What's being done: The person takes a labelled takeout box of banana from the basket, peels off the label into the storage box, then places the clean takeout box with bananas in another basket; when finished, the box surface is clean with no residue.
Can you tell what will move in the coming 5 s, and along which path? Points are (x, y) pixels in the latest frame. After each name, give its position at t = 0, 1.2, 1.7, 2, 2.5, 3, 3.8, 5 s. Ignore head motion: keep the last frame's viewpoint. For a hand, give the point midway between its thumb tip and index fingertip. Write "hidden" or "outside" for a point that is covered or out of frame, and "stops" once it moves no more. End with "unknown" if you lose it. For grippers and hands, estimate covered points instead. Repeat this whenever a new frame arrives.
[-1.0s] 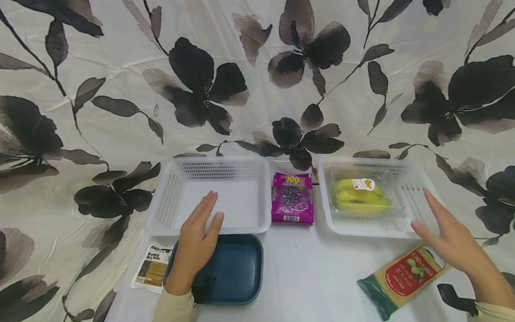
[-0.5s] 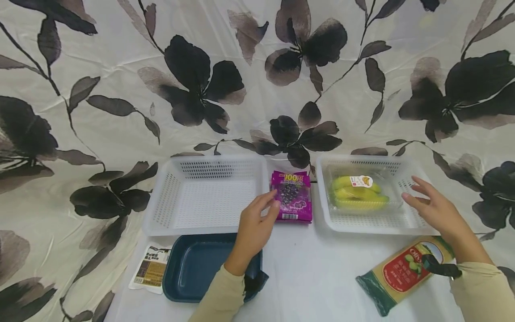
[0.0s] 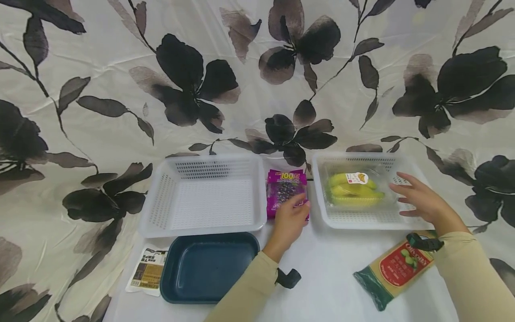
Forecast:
clear plastic takeout box of bananas: (356, 188) (356, 187) (360, 187) (364, 186) (371, 190) (375, 200) (362, 247) (328, 270)
white banana label sticker: (357, 178) (358, 178) (361, 176) (365, 174) (374, 177) (380, 190) (366, 237) (328, 261)
left hand: (300, 198) (316, 201) (317, 201) (318, 201) (318, 202) stops
right hand: (386, 177) (381, 182) (389, 179) (395, 178) (407, 182) (413, 199) (401, 239) (359, 262)

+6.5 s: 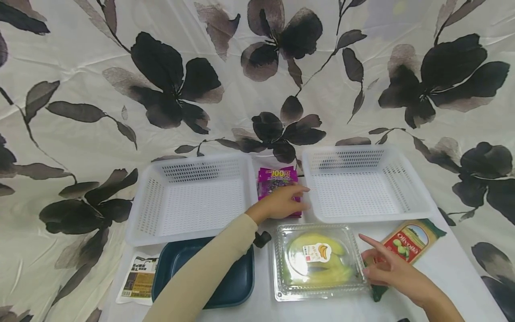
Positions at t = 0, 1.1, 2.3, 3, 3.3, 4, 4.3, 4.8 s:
left hand: (300, 198) (281, 242) stops
right hand: (352, 249) (308, 246) (298, 250) stops

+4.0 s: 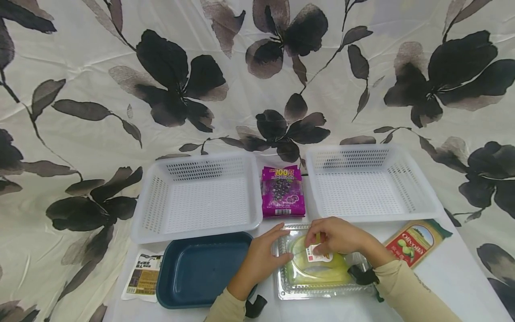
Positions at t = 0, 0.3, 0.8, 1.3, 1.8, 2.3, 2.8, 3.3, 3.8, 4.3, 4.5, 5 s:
white banana label sticker: (319, 253) (320, 253) (319, 254) (321, 254) (324, 254) (326, 252) (326, 251) (313, 252) (282, 249) (252, 251) (241, 254) (217, 272)
right hand: (302, 248) (301, 248) (302, 245) (305, 247) (309, 246) (312, 242) (309, 242) (300, 247) (268, 242) (243, 248) (234, 252) (210, 264)

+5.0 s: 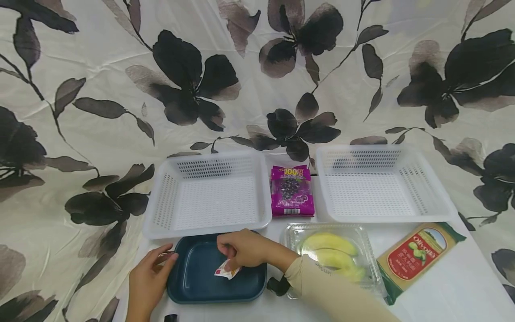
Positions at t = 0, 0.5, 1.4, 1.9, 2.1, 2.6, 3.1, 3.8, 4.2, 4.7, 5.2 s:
left hand: (168, 247) (171, 248) (171, 249) (171, 250) (171, 249) (171, 250) (171, 250) (171, 250) (173, 250) (172, 239) (216, 226)
right hand: (220, 261) (209, 271) (211, 262) (211, 265) (211, 265) (211, 267) (215, 267) (217, 263) (220, 262) (256, 247) (319, 236)

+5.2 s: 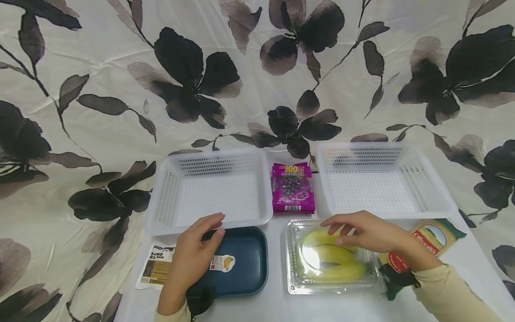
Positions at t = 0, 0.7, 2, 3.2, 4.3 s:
clear plastic takeout box of bananas: (332, 256) (332, 256) (333, 257) (326, 263) (251, 205)
left hand: (218, 222) (274, 227) (291, 238) (281, 240) (201, 189)
right hand: (319, 233) (365, 231) (359, 236) (357, 234) (282, 179)

